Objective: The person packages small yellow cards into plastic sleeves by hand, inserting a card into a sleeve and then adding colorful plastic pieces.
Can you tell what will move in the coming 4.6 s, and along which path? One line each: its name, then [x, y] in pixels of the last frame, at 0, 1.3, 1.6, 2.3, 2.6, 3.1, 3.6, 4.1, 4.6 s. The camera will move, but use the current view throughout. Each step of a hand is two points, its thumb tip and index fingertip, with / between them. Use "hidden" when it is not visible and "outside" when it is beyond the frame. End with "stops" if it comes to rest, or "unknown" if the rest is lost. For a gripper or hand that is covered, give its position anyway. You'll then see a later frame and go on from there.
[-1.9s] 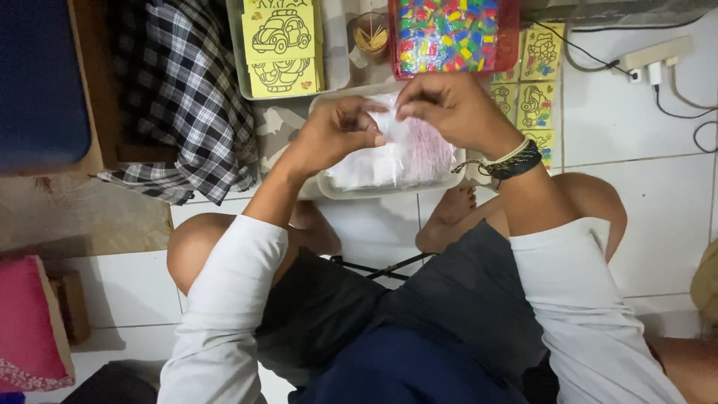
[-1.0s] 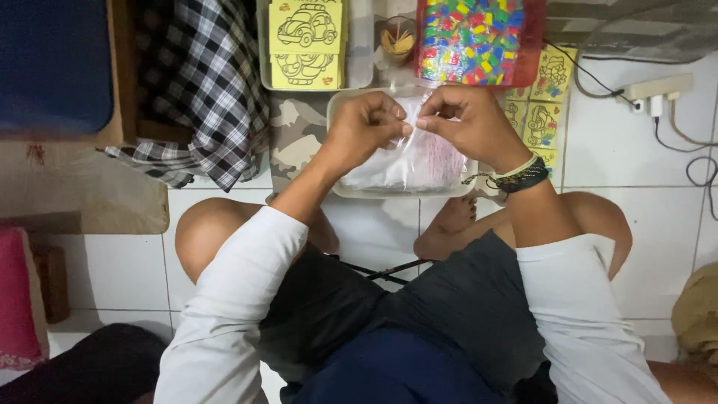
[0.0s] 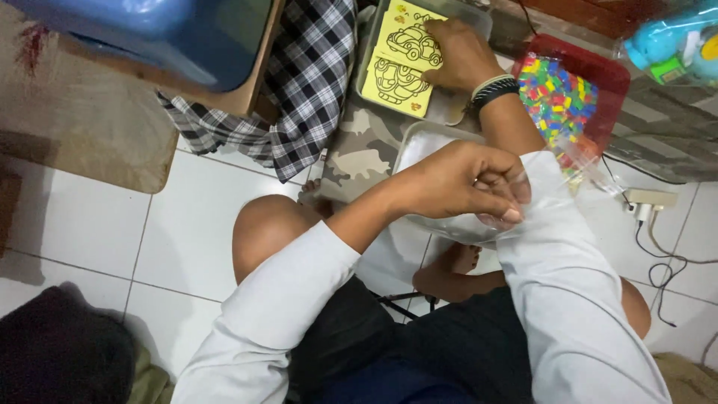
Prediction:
clear plastic sleeve: [546, 180] [553, 124] [569, 136] [568, 155] [567, 155] [564, 157] [559, 156] [542, 143] [544, 136]
yellow card with car drawing: [413, 39] [565, 124] [717, 139] [652, 153] [611, 164] [551, 190] [548, 168] [545, 155] [548, 147]
left hand: [512, 221]/[518, 208] [531, 163]/[533, 149] [536, 169]/[539, 158] [545, 176]/[559, 163] [540, 175]/[548, 167] [550, 172]/[554, 165] [517, 164]/[524, 155] [516, 156]/[525, 141] [521, 148]/[530, 134]
right hand: [430, 76]/[428, 22] [572, 138]/[605, 115] [711, 153]/outside [662, 155]/[682, 136] [623, 160]/[649, 137] [572, 178]/[576, 174] [600, 168]/[607, 165] [538, 141]/[549, 130] [612, 127]/[612, 127]

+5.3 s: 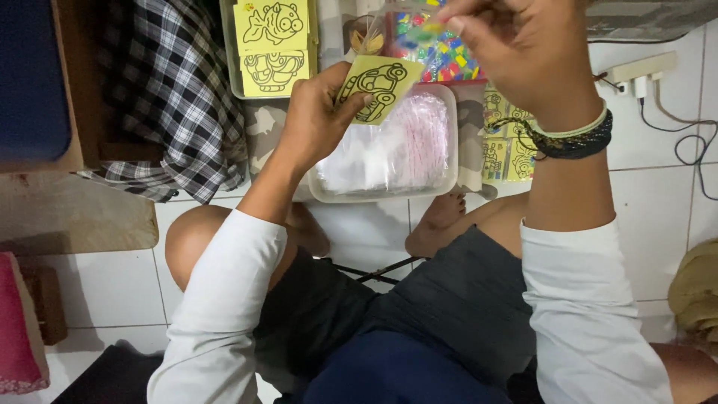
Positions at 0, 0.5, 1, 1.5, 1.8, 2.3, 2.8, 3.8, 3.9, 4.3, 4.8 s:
clear plastic sleeve: [384, 65] [389, 72] [330, 43] [293, 43] [288, 43] [296, 41] [347, 29] [352, 37] [350, 38] [348, 52] [350, 52]
yellow card with car drawing: [378, 89] [384, 92] [328, 45] [291, 44] [286, 44] [296, 43] [345, 48] [352, 54] [356, 55] [349, 68] [353, 73]
small bunch of colorful plastic pieces: [422, 33] [399, 80] [339, 46] [302, 38] [296, 38] [306, 40] [351, 54] [363, 60] [366, 61] [361, 91] [360, 93]
left hand: [365, 100]/[363, 87] [374, 106]/[372, 93] [327, 59]/[324, 38] [292, 53]/[280, 27] [284, 53]/[274, 30] [295, 55]/[282, 28] [335, 63]/[324, 59] [349, 71]/[345, 53] [352, 73]/[347, 52] [334, 50]/[340, 43] [321, 45]/[321, 18]
right hand: [453, 19]/[446, 17] [416, 54]/[417, 48] outside [370, 18]/[386, 10] [385, 15]/[385, 17] outside outside unknown

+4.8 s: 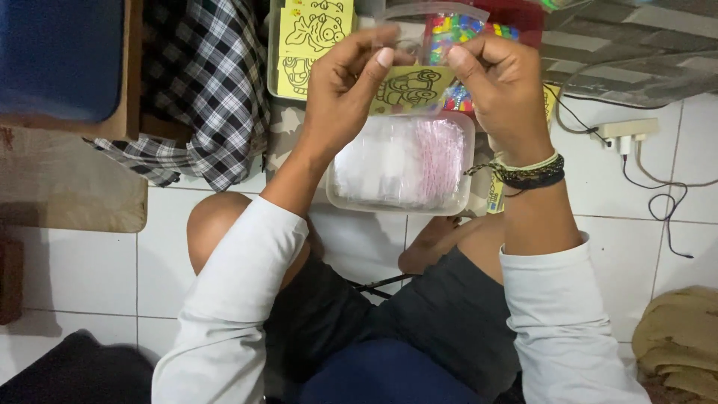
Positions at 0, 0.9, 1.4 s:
left hand: [390, 58]/[395, 34] [391, 65]/[398, 33] [391, 67]/[391, 50]
right hand: [453, 56]/[448, 68] [442, 73]/[450, 29] [447, 64]/[449, 51]

